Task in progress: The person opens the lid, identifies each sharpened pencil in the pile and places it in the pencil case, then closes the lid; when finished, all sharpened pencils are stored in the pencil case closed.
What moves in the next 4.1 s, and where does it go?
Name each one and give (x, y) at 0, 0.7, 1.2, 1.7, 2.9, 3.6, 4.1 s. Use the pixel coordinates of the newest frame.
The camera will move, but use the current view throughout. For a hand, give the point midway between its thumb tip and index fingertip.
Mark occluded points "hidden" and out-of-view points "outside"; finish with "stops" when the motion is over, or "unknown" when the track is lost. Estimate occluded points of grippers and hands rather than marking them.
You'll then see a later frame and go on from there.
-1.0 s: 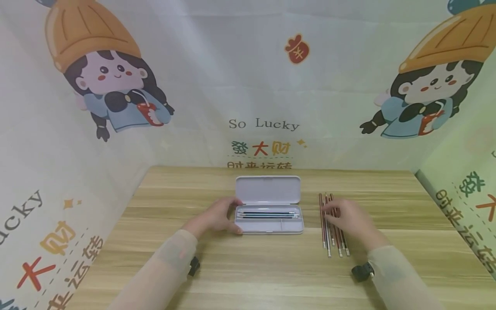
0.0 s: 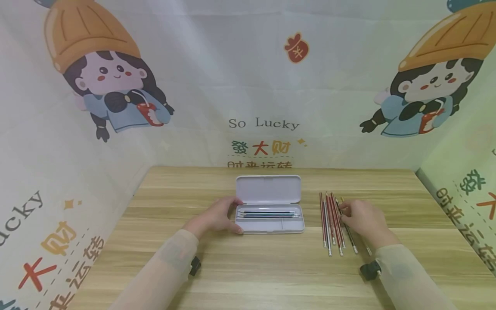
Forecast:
dark sharpened pencil: (346, 226) (347, 226) (344, 221) (326, 214) (283, 211) (267, 212) (267, 213)
right hand: (328, 210) (328, 209) (326, 206) (310, 208) (271, 209) (257, 209) (255, 210)

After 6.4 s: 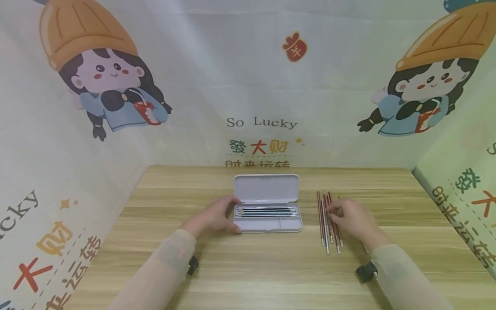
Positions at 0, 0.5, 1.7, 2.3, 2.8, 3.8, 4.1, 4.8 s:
red sharpened pencil: (329, 219) (328, 218) (328, 216) (331, 217) (331, 210) (302, 211) (291, 211) (269, 212)
right hand: (316, 210) (315, 212) (314, 207) (315, 207) (317, 206) (296, 211) (284, 210) (265, 208)

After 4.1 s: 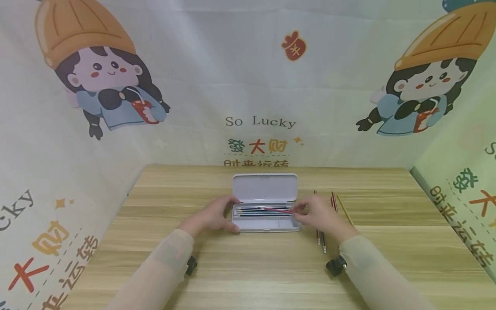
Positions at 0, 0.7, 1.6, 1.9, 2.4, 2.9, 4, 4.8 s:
red sharpened pencil: (290, 211) (267, 211) stops
blue striped sharpened pencil: (323, 239) (323, 239) (323, 239) (323, 239) (323, 239) (323, 239) (330, 225) (321, 214)
right hand: (283, 210) (263, 207) (266, 207) (278, 208) (295, 207) (306, 208) stops

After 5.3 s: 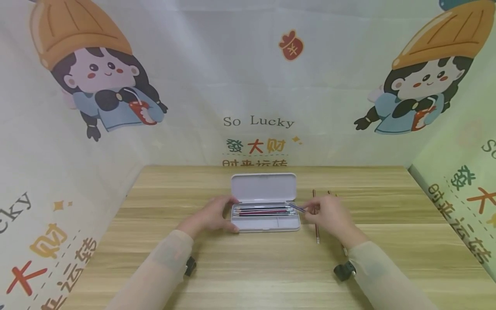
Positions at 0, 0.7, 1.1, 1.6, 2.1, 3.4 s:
white pencil case lid: (263, 187) (263, 187) (263, 187) (263, 187) (263, 187) (263, 201)
blue striped sharpened pencil: (310, 213) (271, 209) (263, 211) (263, 210) (264, 210) hidden
right hand: (295, 208) (264, 208) (252, 209) (253, 207) (270, 188) (284, 196)

